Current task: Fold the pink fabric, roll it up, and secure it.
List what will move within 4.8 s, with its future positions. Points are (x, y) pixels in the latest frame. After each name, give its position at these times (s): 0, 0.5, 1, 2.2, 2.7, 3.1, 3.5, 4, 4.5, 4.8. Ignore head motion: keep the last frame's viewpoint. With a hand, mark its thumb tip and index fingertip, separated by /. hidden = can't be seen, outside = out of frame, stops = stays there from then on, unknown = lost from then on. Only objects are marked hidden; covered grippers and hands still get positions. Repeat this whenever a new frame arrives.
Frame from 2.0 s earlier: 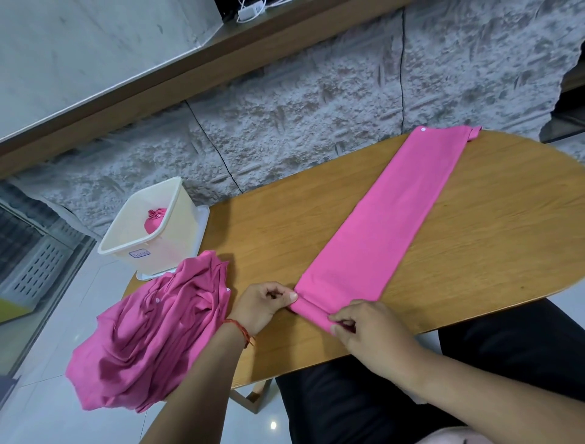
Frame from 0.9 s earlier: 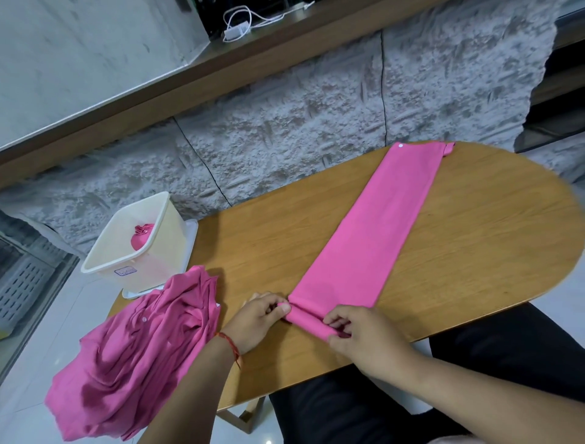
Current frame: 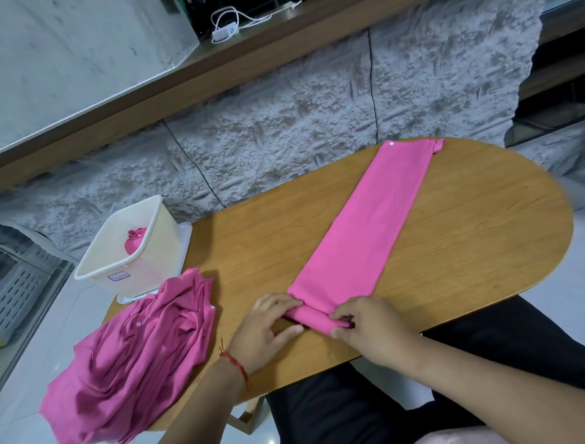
folded pink fabric with strap: (367, 233) (367, 233) (371, 230) (373, 225) (373, 221) (372, 215) (373, 211) stops
left hand: (302, 324)/(302, 302) (308, 309)/(310, 306) (316, 306)/(315, 291) (327, 272)/(324, 284) (333, 259)/(324, 280) (327, 262)/(324, 272) (328, 255)/(324, 271) (318, 246)/(316, 254) (317, 241)/(319, 258) (321, 236)/(322, 252)
right hand: (328, 329)/(327, 311) (331, 333)/(330, 317) (332, 325)/(335, 316) (339, 309)/(339, 290) (353, 316)/(360, 292) (356, 301)/(370, 296) (353, 302)/(359, 279) (357, 280)/(367, 280) (359, 290)/(359, 271) (361, 286)/(359, 267)

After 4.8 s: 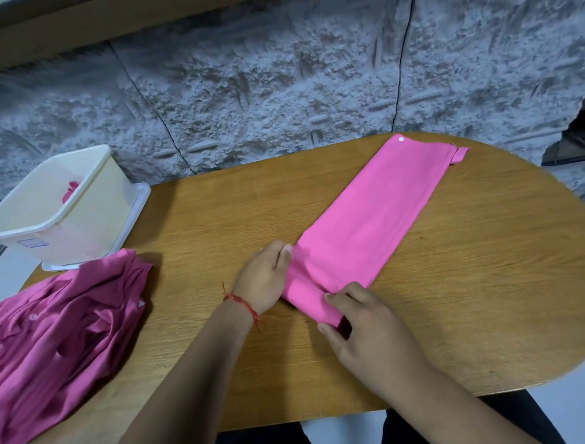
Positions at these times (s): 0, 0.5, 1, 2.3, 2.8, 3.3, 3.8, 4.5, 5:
folded pink fabric with strap: (364, 227) (363, 228) (363, 241) (312, 256) (310, 250) (308, 247) (309, 246) (305, 242) (311, 239)
left hand: (289, 246)/(286, 265) (285, 252)/(275, 272) (290, 271)/(273, 290) (311, 297)/(311, 312) (311, 282)/(309, 303) (314, 297)/(303, 287) (295, 286)/(301, 261) (294, 287)/(290, 255) (289, 281)/(296, 249)
right hand: (320, 330)/(324, 302) (326, 313)/(332, 296) (330, 344)/(328, 309) (352, 336)/(333, 291) (328, 339)/(325, 298) (309, 321)/(320, 295) (323, 304)/(322, 276) (331, 268)/(326, 255) (325, 306)/(323, 272)

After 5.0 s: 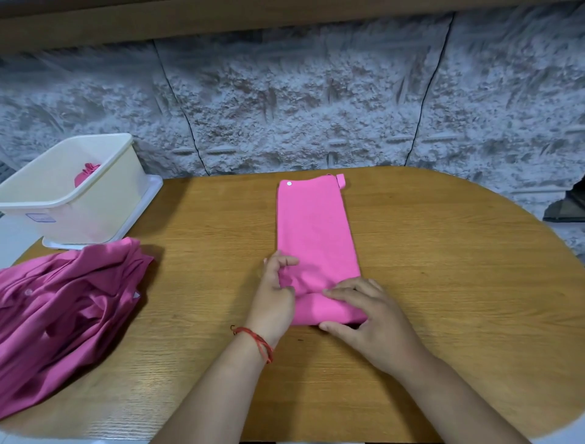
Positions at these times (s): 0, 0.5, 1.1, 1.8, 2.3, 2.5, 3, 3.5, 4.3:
left hand: (288, 295)/(300, 265) (294, 293)/(290, 293) (279, 286)/(273, 306) (305, 279)/(304, 274) (316, 271)/(298, 278) (334, 281)/(325, 281) (323, 259)/(316, 277) (321, 292)/(308, 272) (301, 270)/(304, 271)
right hand: (322, 327)/(324, 293) (314, 321)/(319, 288) (322, 330)/(319, 291) (323, 321)/(321, 279) (325, 320)/(321, 270) (324, 316)/(329, 263) (322, 310)/(327, 275) (322, 305)/(326, 268) (324, 292)/(333, 279)

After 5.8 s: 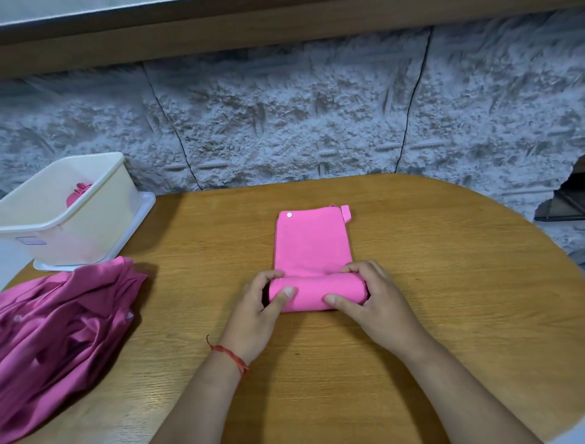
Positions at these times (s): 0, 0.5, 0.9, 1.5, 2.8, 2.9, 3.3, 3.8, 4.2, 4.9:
folded pink fabric with strap: (314, 272) (314, 278) (313, 275) (312, 292) (314, 295) (313, 296) (314, 294) (315, 305) (315, 305) (320, 303)
left hand: (293, 289)/(284, 274) (264, 274)/(282, 282) (291, 284)/(287, 275) (274, 279)/(285, 296) (288, 275)/(285, 296) (286, 279)/(291, 287) (295, 284)/(292, 289) (288, 277)/(277, 298) (283, 279)/(290, 291) (304, 275)/(284, 293)
right hand: (328, 297)/(340, 273) (330, 279)/(340, 291) (330, 272)/(346, 281) (336, 278)/(354, 299) (340, 275)/(345, 293) (341, 273)/(342, 288) (341, 278)/(343, 289) (340, 277)/(351, 300) (346, 276)/(347, 297) (332, 321)/(338, 285)

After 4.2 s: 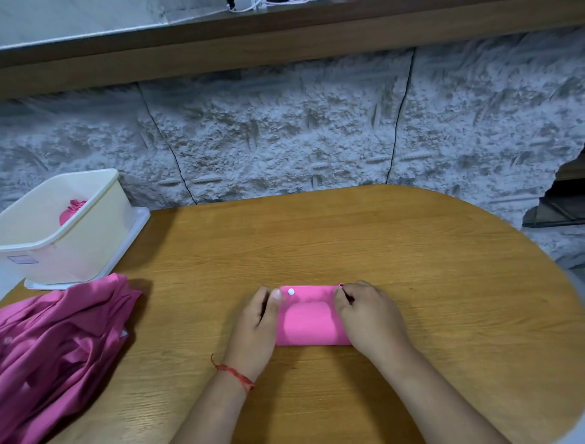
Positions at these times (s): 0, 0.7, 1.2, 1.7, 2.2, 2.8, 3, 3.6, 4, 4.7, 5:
folded pink fabric with strap: (312, 319) (316, 316) (316, 306) (326, 283) (324, 257) (273, 215) (268, 213) (278, 216) (283, 218) (290, 226) (300, 233)
left hand: (279, 293)/(286, 304) (300, 288)/(280, 306) (308, 297)/(306, 290) (327, 297)/(322, 259) (327, 272)/(321, 239) (289, 222)/(261, 208) (281, 224)/(254, 204) (286, 228)/(262, 207) (289, 228)/(267, 209) (302, 235)/(285, 218) (310, 237)/(296, 205)
right hand: (341, 288)/(343, 309) (328, 334)/(333, 297) (321, 310)/(335, 298) (334, 263)/(338, 267) (323, 266)/(335, 224) (291, 218)/(299, 204) (286, 230)/(290, 224) (303, 213)/(304, 190) (325, 198)/(332, 188) (287, 239)/(289, 211) (288, 234)/(296, 222)

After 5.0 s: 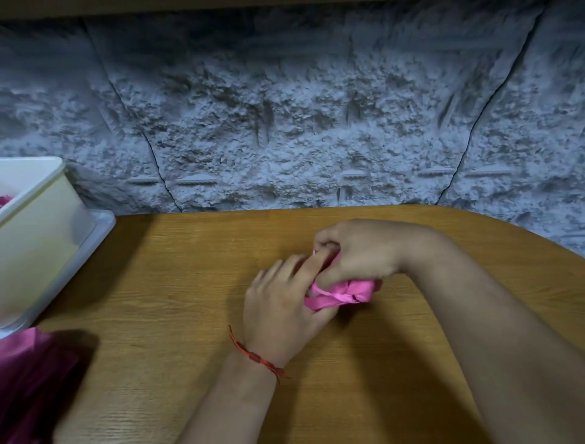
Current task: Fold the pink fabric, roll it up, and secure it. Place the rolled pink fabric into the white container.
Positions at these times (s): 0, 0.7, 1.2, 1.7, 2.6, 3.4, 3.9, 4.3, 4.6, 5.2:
folded pink fabric with strap: (331, 288) (284, 257) (302, 256) (308, 256) (319, 250) (323, 259) (258, 264) outside outside outside
left hand: (345, 294)/(327, 243) (308, 253)/(279, 258) (335, 265)/(283, 239) (337, 273)/(298, 246) (327, 267)/(313, 271) (299, 261)/(307, 248) (250, 304)/(214, 264) unknown
right hand: (313, 292)/(325, 270) (312, 253)/(311, 258) (324, 239)/(333, 240) (342, 223)/(343, 235) (337, 221)/(339, 205) (352, 221)/(347, 210) (322, 214)/(316, 194) outside/(25, 283) outside outside

